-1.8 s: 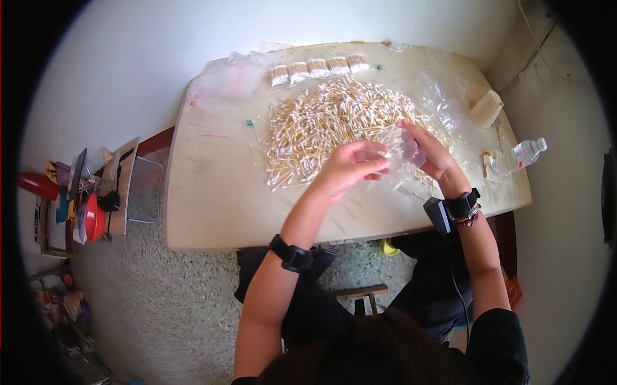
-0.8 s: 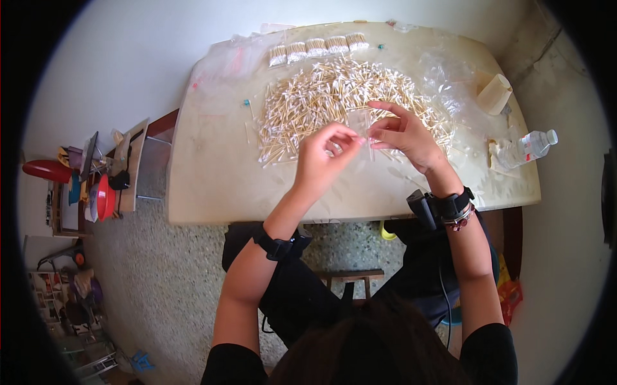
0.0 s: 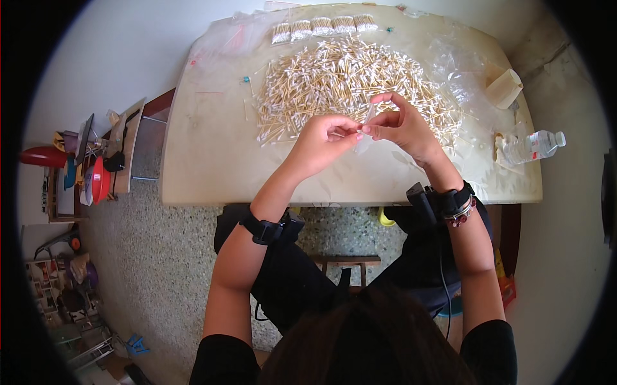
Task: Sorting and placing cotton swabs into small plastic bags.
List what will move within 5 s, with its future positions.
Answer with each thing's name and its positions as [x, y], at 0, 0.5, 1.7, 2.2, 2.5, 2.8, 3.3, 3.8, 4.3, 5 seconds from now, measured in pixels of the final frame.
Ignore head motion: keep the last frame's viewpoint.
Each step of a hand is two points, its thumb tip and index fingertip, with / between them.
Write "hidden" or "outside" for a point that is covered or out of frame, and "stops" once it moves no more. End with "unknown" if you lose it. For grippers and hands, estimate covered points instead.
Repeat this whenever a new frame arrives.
small clear plastic zip bag: [365, 128] [362, 130] [367, 132] [382, 143] [378, 146] [385, 151] [377, 111] [368, 109] [370, 123] [340, 148]
left hand: [359, 138]/[361, 130] [348, 129]/[350, 129] [349, 134]/[347, 134] [370, 155]/[374, 159] [357, 126]/[361, 143] [356, 123]/[359, 133] [346, 106]/[350, 115] [333, 105]/[345, 114] [341, 116]/[347, 126] [339, 126]/[330, 128]
right hand: [367, 129]/[370, 104] [366, 122]/[368, 100] [377, 136]/[377, 114] [385, 129]/[370, 111] [379, 128]/[368, 135] [386, 110]/[379, 122] [407, 82]/[376, 100] [402, 91]/[395, 100] [436, 164]/[417, 162] outside

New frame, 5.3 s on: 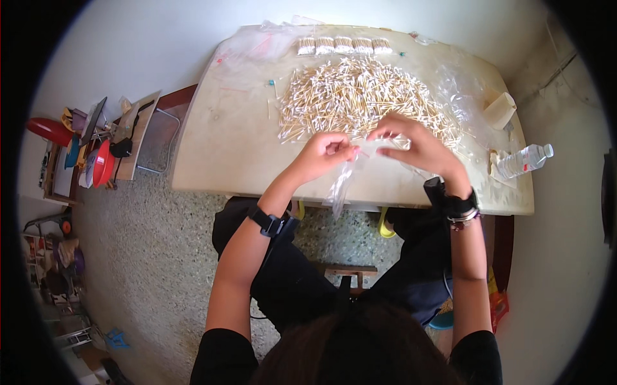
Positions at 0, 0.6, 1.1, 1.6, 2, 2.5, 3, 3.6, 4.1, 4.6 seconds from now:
small clear plastic zip bag: [345, 175] [357, 168] [369, 158] [373, 158] [341, 144] [318, 155] [303, 154] [272, 158] [254, 157] [251, 151]
left hand: [356, 152]/[343, 158] [352, 139]/[349, 145] [357, 143]/[352, 140] [357, 141]/[358, 137] [344, 133]/[341, 127] [318, 151]/[318, 136] [303, 166]/[286, 147] [263, 166]/[258, 141] [254, 144]/[236, 123] [272, 126]/[257, 109]
right hand: [383, 145]/[374, 135] [373, 154]/[372, 156] [377, 146]/[374, 134] [381, 146]/[380, 135] [391, 286]/[385, 274] [375, 158]/[362, 147] [324, 161]/[334, 135] [339, 148]/[331, 119] [334, 124]/[319, 106] [340, 74]/[344, 72]

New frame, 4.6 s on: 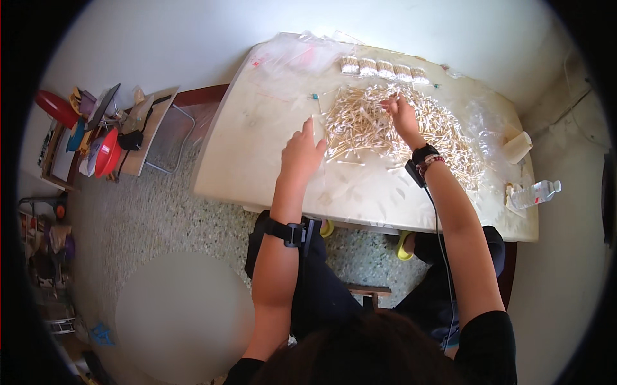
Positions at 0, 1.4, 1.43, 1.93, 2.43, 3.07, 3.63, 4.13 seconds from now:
small bunch of cotton swabs: [392, 103] [441, 170] [441, 171] [444, 173] [452, 166] [417, 173] [407, 184] [412, 182]
left hand: [323, 142]/[306, 121] [380, 190]/[380, 188] [385, 191]/[386, 189] [407, 200]/[414, 198] [431, 182]/[422, 200] [396, 159]/[394, 155] [408, 163]/[411, 159] [407, 154]/[408, 150]
right hand: [389, 99]/[389, 97] [445, 154]/[442, 165] [444, 155]/[441, 165] [448, 153]/[447, 161] [464, 142]/[458, 156] [412, 177]/[419, 182] [395, 194]/[398, 192] [400, 188]/[403, 187]

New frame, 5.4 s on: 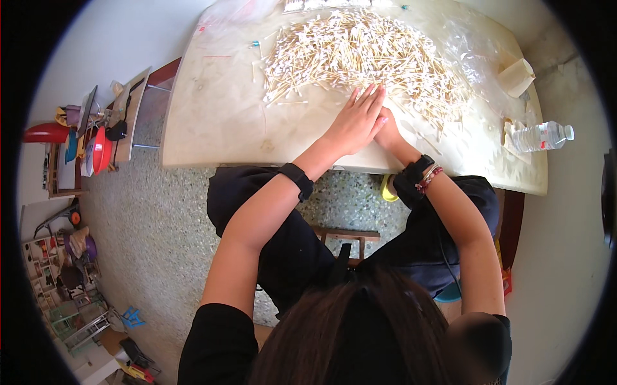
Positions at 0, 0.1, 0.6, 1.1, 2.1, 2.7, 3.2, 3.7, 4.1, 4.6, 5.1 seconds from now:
small bunch of cotton swabs: [372, 125] [370, 130] [362, 126] [369, 123] [370, 123] [366, 120] [358, 120] [361, 123] [363, 130] [363, 127] [365, 126]
left hand: [383, 116]/[383, 90] [376, 114]/[378, 94] [356, 119]/[354, 117] [367, 123]/[366, 119] [362, 115]/[364, 111] [359, 113]/[358, 106] [350, 108]/[350, 103] [349, 123]/[351, 110] [359, 162]/[358, 122] [360, 157]/[355, 118] [366, 151]/[357, 107]
right hand: [357, 118]/[356, 109] [360, 113]/[362, 98] [443, 88]/[435, 60] [540, 41]/outside unknown

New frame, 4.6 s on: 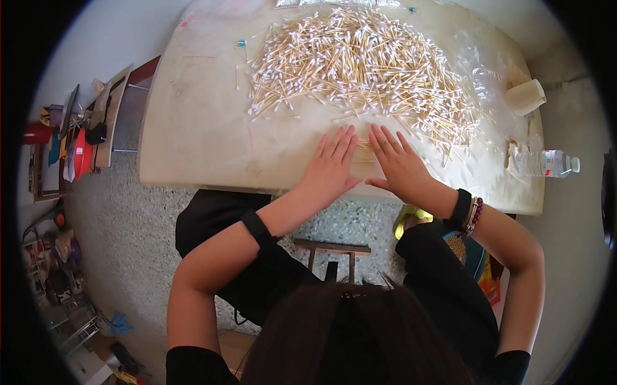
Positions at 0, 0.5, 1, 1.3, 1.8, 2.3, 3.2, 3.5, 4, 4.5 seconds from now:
left hand: [358, 180]/[354, 137] [364, 173]/[357, 123] [365, 145]/[361, 106] [360, 160]/[359, 123] [369, 154]/[359, 112] [363, 160]/[358, 120] [362, 160]/[360, 125] [357, 171]/[358, 133] [362, 199]/[358, 152] [346, 167]/[326, 120]

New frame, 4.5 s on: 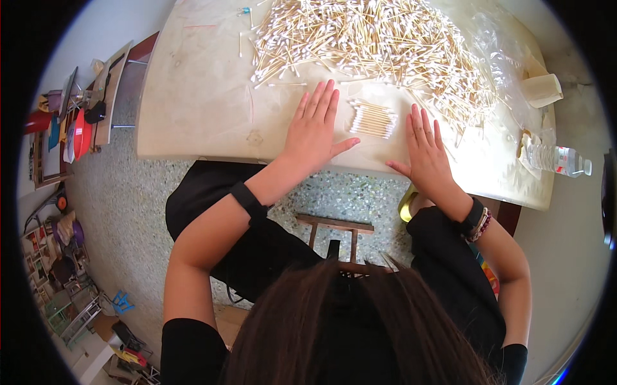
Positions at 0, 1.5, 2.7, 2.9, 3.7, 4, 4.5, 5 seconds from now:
left hand: [355, 139]/[334, 89] [368, 165]/[366, 116] [368, 159]/[369, 126] [366, 147]/[361, 111] [361, 142]/[360, 108] [359, 141]/[361, 110] [361, 141]/[365, 111] [362, 150]/[366, 119]
right hand: [387, 161]/[410, 115] [369, 170]/[387, 120] [375, 158]/[385, 111] unknown

